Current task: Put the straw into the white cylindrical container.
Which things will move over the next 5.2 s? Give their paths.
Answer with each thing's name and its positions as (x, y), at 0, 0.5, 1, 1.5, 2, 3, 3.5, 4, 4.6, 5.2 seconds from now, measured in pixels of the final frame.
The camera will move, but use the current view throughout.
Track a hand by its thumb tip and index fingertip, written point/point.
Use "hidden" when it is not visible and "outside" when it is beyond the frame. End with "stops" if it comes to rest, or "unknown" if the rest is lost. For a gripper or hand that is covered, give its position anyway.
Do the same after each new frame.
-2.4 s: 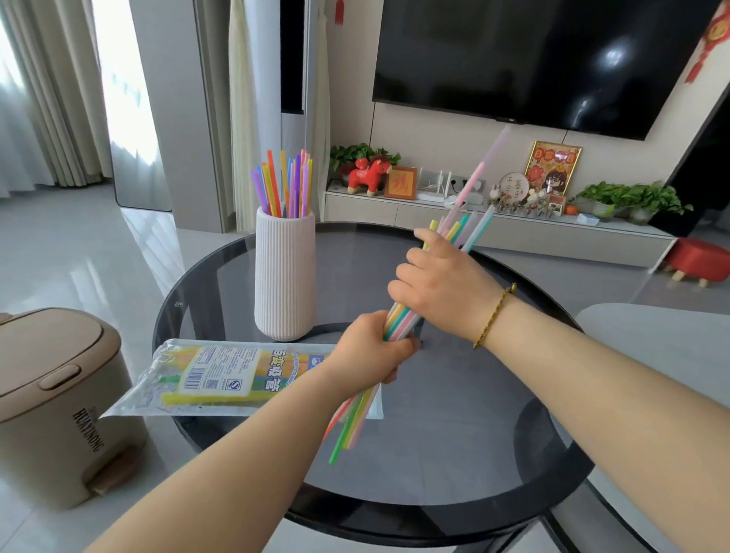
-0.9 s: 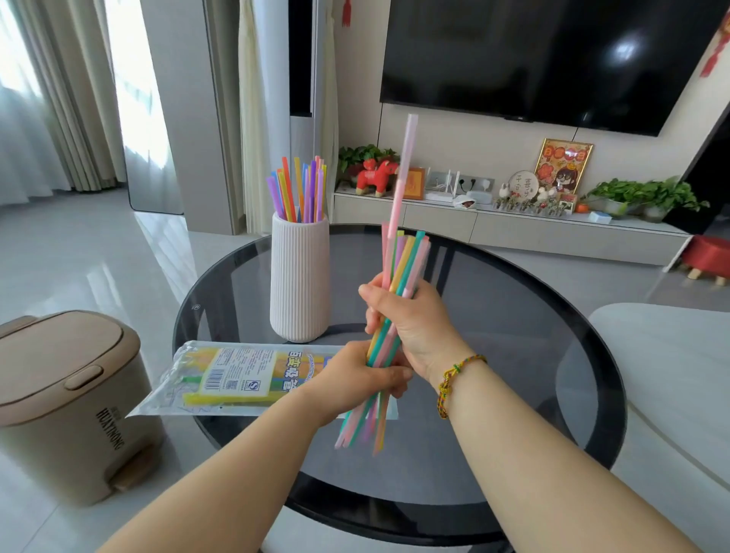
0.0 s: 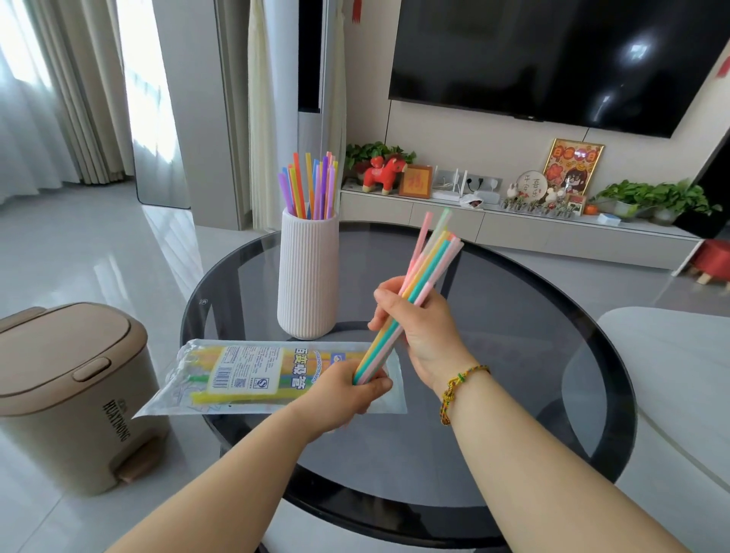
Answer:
bunch of pink, teal and orange straws: (400, 310) (418, 238) (392, 179) (410, 154) (398, 147) (329, 188) (318, 204) (316, 210) (325, 193) (325, 193)
left hand: (392, 377)/(384, 386) (351, 333)/(357, 307) (320, 210)/(283, 180) (334, 198)/(320, 197) (325, 183)/(321, 193) (311, 197)/(317, 183) (326, 234)/(315, 194) (325, 234)/(312, 201) (290, 323)/(277, 300) (317, 364)/(304, 331)
right hand: (372, 290)/(378, 293) (384, 228)/(386, 232) (375, 159)/(369, 171) (394, 133)/(389, 142) (392, 123)/(385, 132) (315, 158)/(328, 155) (302, 139)/(292, 124) (295, 155)/(295, 163) (403, 304)/(401, 299) (396, 367)/(395, 372)

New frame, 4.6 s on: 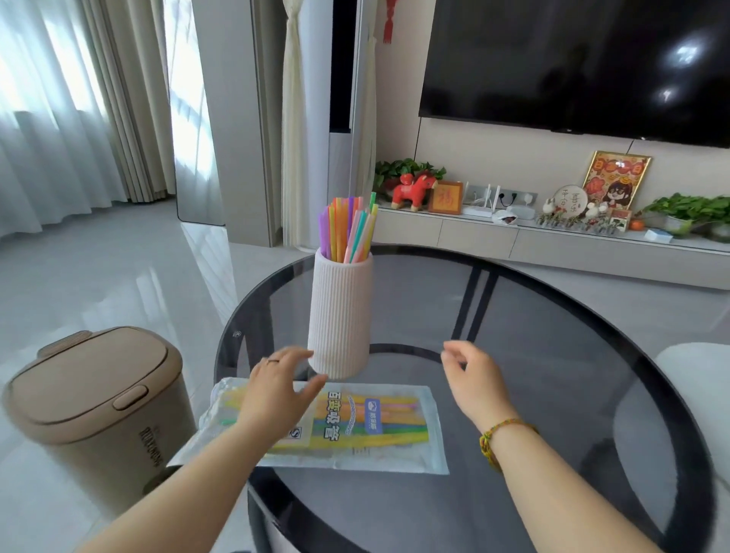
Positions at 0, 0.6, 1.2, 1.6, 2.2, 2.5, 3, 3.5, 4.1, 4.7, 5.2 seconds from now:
bunch of yellow, green and mixed straws: (333, 418) (333, 418) (341, 408) (320, 388) (339, 393) (341, 421) (366, 437) (416, 443) (412, 440) (445, 440) (516, 431)
clear plastic straw packaging bag: (319, 425) (324, 430) (346, 405) (323, 388) (314, 371) (317, 412) (329, 447) (321, 444) (319, 442) stops
left hand: (324, 368)/(310, 342) (352, 414)/(338, 375) (338, 429)/(351, 453) (318, 391)/(321, 372) (318, 384)/(326, 375) (317, 412)/(321, 409) (342, 452)/(329, 503) (385, 459)/(368, 405) stops
right hand: (443, 350)/(440, 342) (436, 421)/(436, 429) (446, 420)/(448, 423) (434, 427)/(421, 421) (429, 419)/(413, 414) (437, 421)/(430, 427) (458, 416)/(450, 427) (489, 416)/(484, 421) (452, 474)/(445, 424) (499, 448)/(488, 434) (568, 417)/(555, 415)

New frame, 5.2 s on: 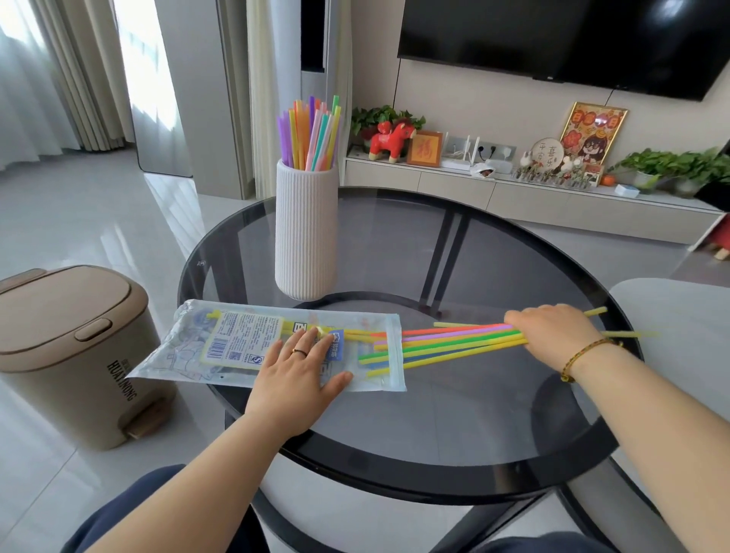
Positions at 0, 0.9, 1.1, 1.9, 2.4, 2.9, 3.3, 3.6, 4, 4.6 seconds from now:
bunch of yellow, green and mixed straws: (473, 341) (459, 261) (438, 254) (384, 277) (379, 284) (391, 252) (404, 164) (410, 103) (379, 39) (333, 73)
left hand: (349, 363)/(330, 320) (445, 298)/(415, 232) (441, 287)/(429, 278) (415, 303)/(407, 303) (393, 326)/(389, 328) (376, 335)/(372, 343) (360, 301)/(364, 279) (270, 181)/(279, 163) (288, 139)/(295, 145) (285, 150)/(293, 148)
right hand: (520, 324)/(508, 324) (491, 224)/(495, 227) (470, 227)/(475, 228) (352, 225)/(357, 219) (345, 240)/(349, 234) (350, 237)/(354, 236) (347, 179)/(348, 186) (360, 122)/(359, 130) (332, 44)/(328, 59) (288, 75)/(298, 71)

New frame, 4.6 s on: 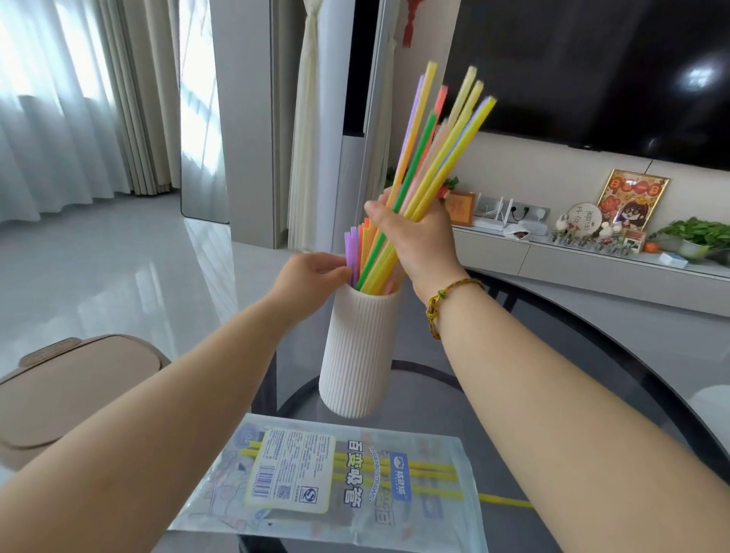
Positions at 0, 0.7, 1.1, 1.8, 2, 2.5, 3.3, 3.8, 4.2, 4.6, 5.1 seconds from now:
bunch of yellow, green and mixed straws: (413, 200) (371, 256) (370, 265) stops
small bunch of yellow straws: (359, 468) (359, 468) (359, 468) (359, 468) (359, 468) (359, 468) (354, 451) (339, 419) (360, 437) (421, 471) (447, 516)
clear plastic straw packaging bag: (336, 481) (336, 481) (336, 481) (336, 481) (336, 481) (326, 483) (335, 446) (330, 390) (330, 390) (330, 422) (349, 503)
left hand: (348, 264)/(355, 258) (375, 280)/(357, 238) (389, 295)/(366, 251) (337, 351)/(322, 316) (382, 450)/(374, 402) (388, 507)/(377, 450) (348, 491)/(358, 534) (347, 441)/(363, 440) (357, 440)/(374, 445) (344, 454)/(360, 463) outside/(400, 474)
right hand: (366, 201)/(375, 197) (368, 185)/(357, 187) (350, 189)/(346, 168) (474, 376)/(470, 350) (470, 482)/(462, 433) (474, 499)/(455, 479) (461, 457)/(464, 477) (434, 504)/(442, 461) (424, 511)/(428, 478) (454, 499)/(454, 500) (485, 530)/(480, 531)

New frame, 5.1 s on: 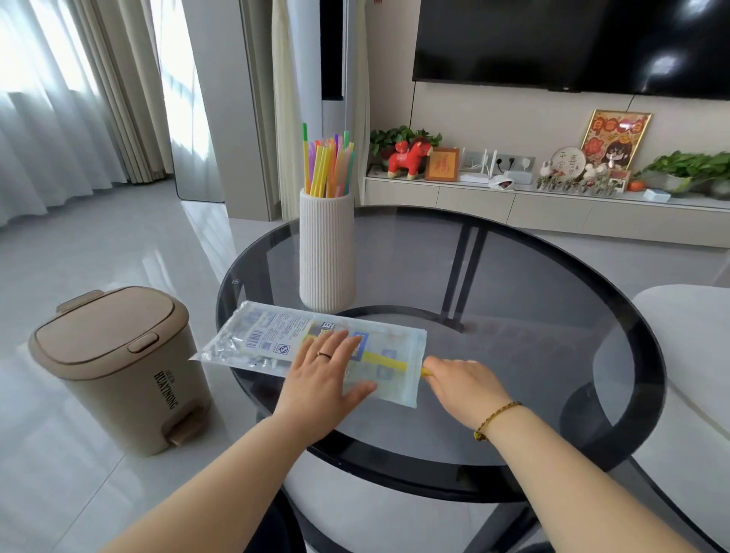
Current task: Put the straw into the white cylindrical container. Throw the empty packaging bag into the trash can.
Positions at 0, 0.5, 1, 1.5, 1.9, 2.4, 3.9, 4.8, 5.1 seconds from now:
small bunch of yellow straws: (399, 365) (491, 343) (493, 278) (379, 260) (362, 224) (387, 109) (311, 172) (310, 166) (310, 166)
left hand: (372, 376)/(356, 330) (370, 377)/(352, 334) (425, 324)/(387, 266) (386, 272)/(388, 295) (374, 256)/(362, 273) (310, 185)/(303, 168) (333, 194)/(322, 163) (297, 282)/(294, 267) (314, 331)/(311, 312)
right hand: (423, 364)/(424, 371) (545, 351)/(547, 346) (543, 256)/(552, 258) (424, 189)/(470, 114) (336, 183)/(326, 207) (362, 84)/(358, 130) (306, 135)/(298, 127) (383, 238)/(400, 219) (396, 327)/(430, 314)

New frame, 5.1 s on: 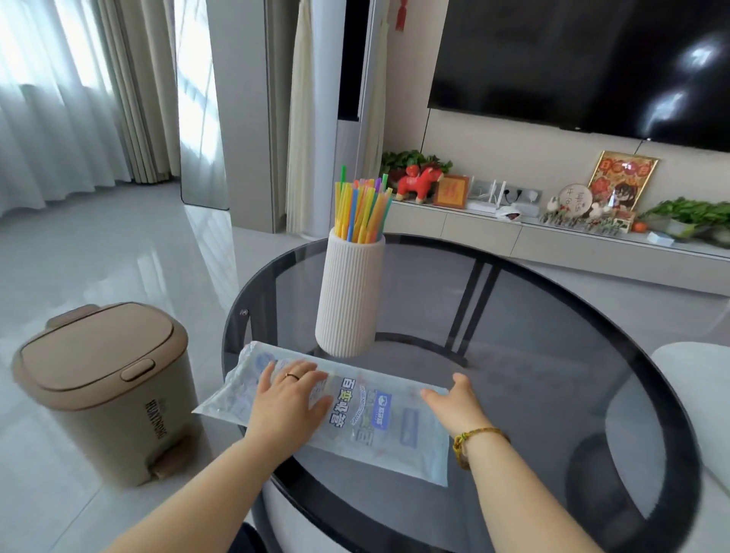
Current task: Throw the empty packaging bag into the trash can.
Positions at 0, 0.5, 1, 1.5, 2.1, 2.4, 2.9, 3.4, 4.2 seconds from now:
clear plastic straw packaging bag: (331, 408) (311, 429) (178, 424) (6, 401) (70, 409) (85, 376) (115, 389) (108, 375) (4, 391)
left hand: (331, 384)/(327, 359) (304, 391)/(294, 364) (114, 441)/(122, 441) outside outside (2, 418)/outside (42, 402)/(35, 410) (12, 416)/(9, 417) outside
right hand: (419, 385)/(453, 369) (407, 427)/(404, 425) (313, 407)/(302, 399) (171, 362)/(145, 373) (147, 400)/(135, 404) (154, 369)/(147, 371) (168, 362)/(176, 357) (189, 352)/(194, 353) (182, 330)/(188, 321)

